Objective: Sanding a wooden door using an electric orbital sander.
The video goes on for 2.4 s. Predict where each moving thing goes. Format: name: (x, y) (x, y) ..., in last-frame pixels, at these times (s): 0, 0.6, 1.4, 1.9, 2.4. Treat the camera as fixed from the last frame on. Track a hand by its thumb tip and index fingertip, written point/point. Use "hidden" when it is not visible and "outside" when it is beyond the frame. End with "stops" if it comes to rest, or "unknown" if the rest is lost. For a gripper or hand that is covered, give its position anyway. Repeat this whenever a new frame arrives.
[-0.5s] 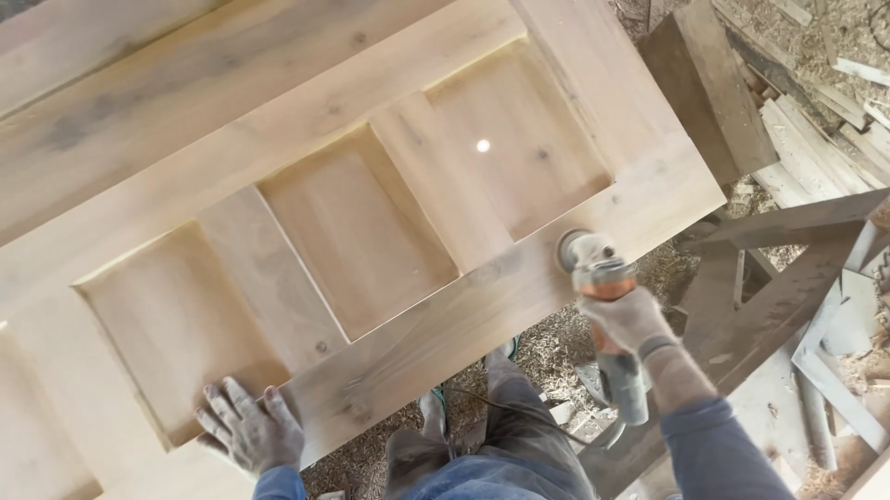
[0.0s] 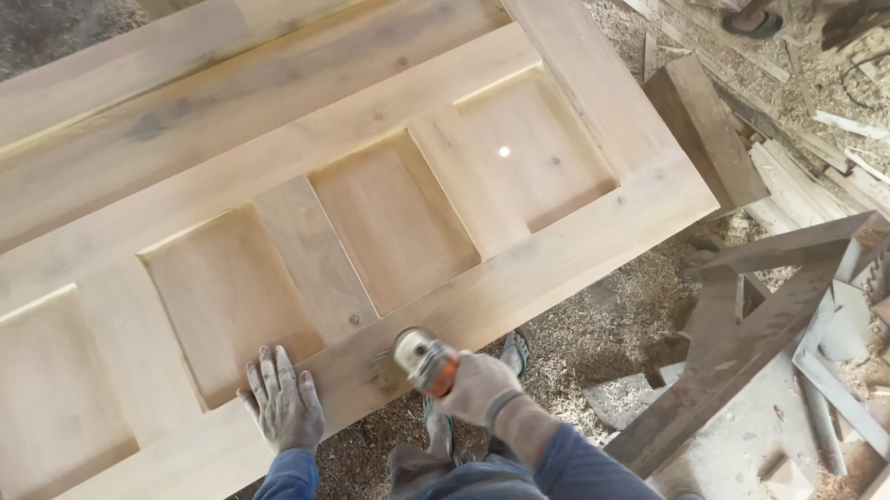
orange and grey electric sander: (439, 375) (581, 325) (388, 331) hidden hidden
black power cord: (530, 392) (487, 421) (391, 493) outside outside
left hand: (299, 373)/(270, 348) (221, 411)/(173, 394) unknown
right hand: (444, 396)/(462, 381) (557, 328)/(577, 328) (371, 358)/(371, 342) unknown

